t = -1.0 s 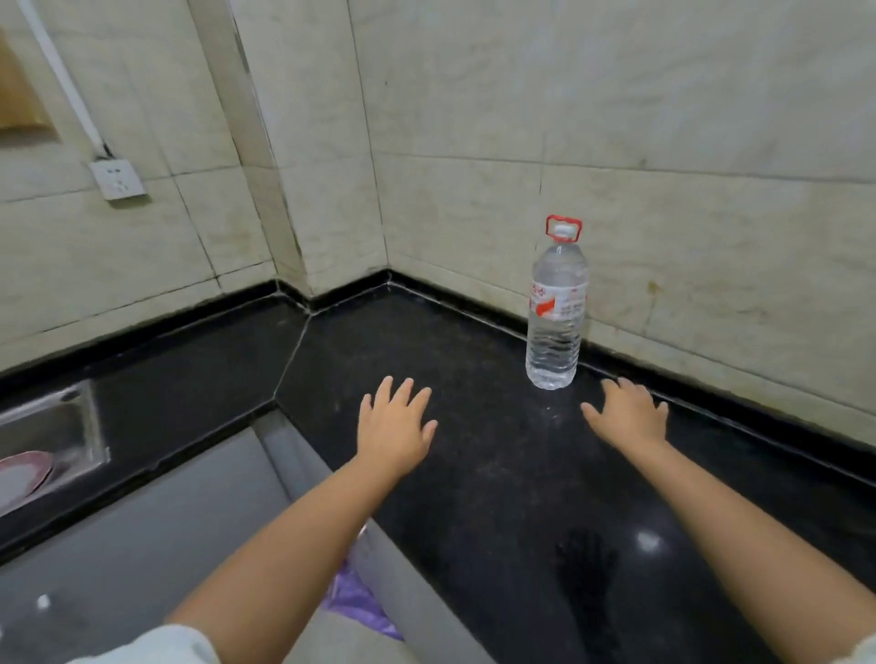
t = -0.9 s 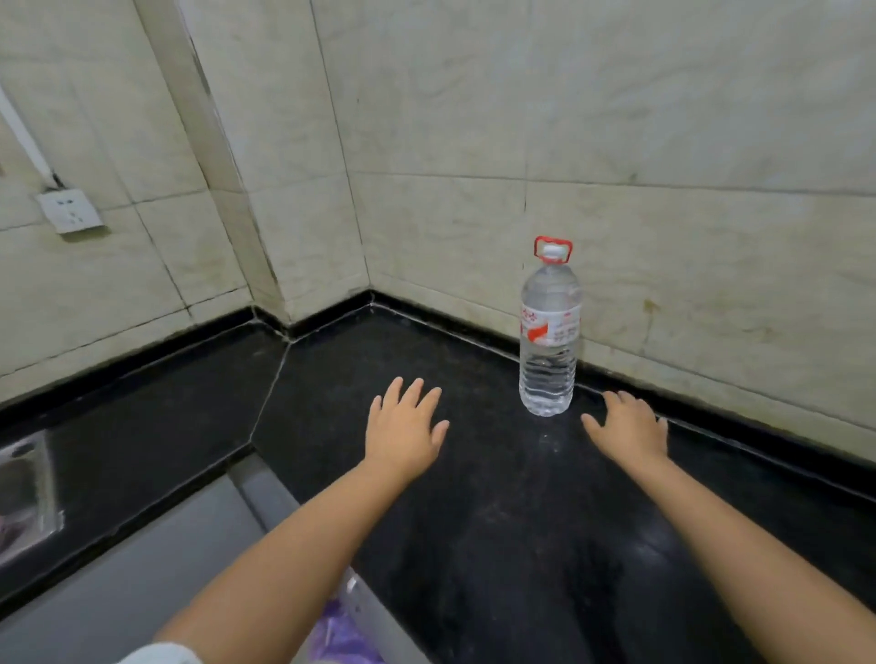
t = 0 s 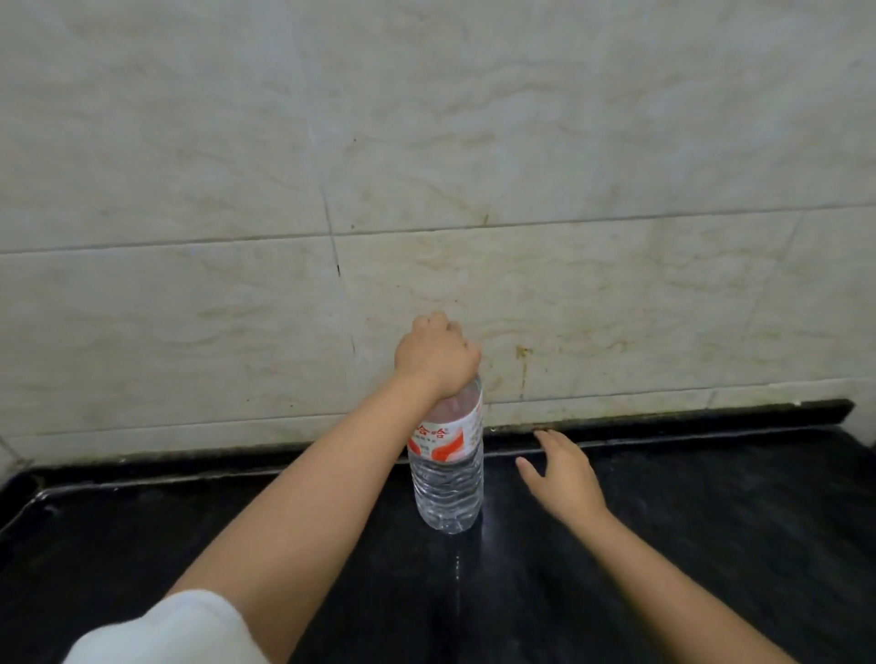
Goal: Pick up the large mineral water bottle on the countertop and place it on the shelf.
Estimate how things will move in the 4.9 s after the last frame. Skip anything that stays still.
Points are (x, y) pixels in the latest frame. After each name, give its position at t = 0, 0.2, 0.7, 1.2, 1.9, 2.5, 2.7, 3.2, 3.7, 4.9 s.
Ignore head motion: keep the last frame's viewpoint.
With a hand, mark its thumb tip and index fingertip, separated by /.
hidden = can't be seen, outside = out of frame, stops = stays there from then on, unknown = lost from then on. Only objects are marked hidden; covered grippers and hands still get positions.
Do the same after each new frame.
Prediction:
large clear water bottle with red handle: (446, 441) (434, 446) (315, 541) (324, 540) (339, 628) (401, 597) (525, 573) outside outside outside
left hand: (463, 337)/(445, 332) (427, 357)/(410, 309) outside/(158, 651) (222, 646)/(150, 613) outside outside/(226, 653) outside/(352, 615) outside outside outside
right hand: (517, 455)/(537, 426) (492, 462)/(514, 438) (369, 519)/(388, 480) (365, 517)/(384, 463) (401, 623)/(434, 548) (487, 596)/(522, 559) (660, 605)/(699, 564) unknown

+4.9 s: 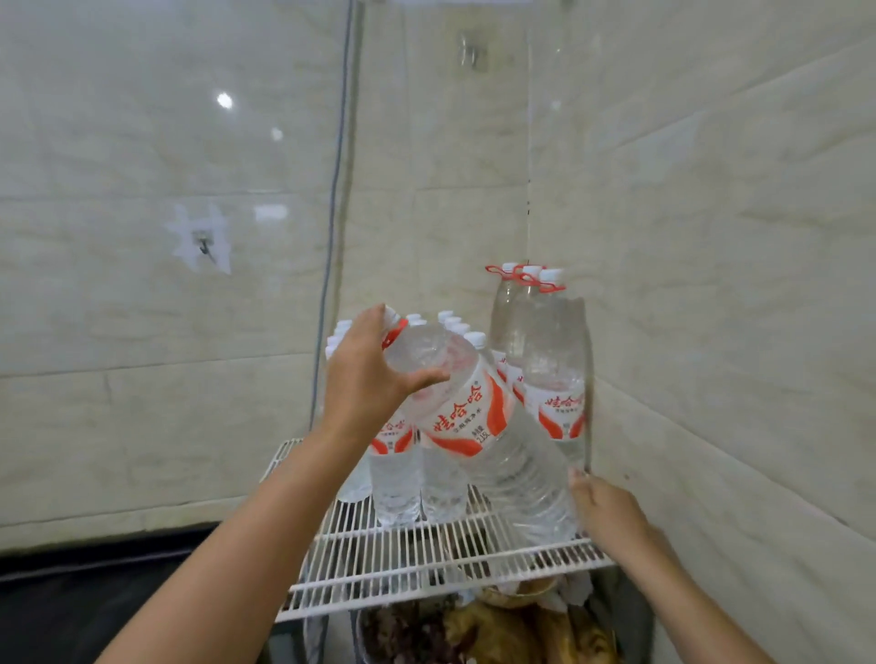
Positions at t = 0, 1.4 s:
large clear water bottle with red handle: (486, 427) (590, 375)
left hand: (453, 375)/(402, 330) (465, 414)/(450, 358)
right hand: (570, 470)/(563, 493) (539, 428)/(606, 392)

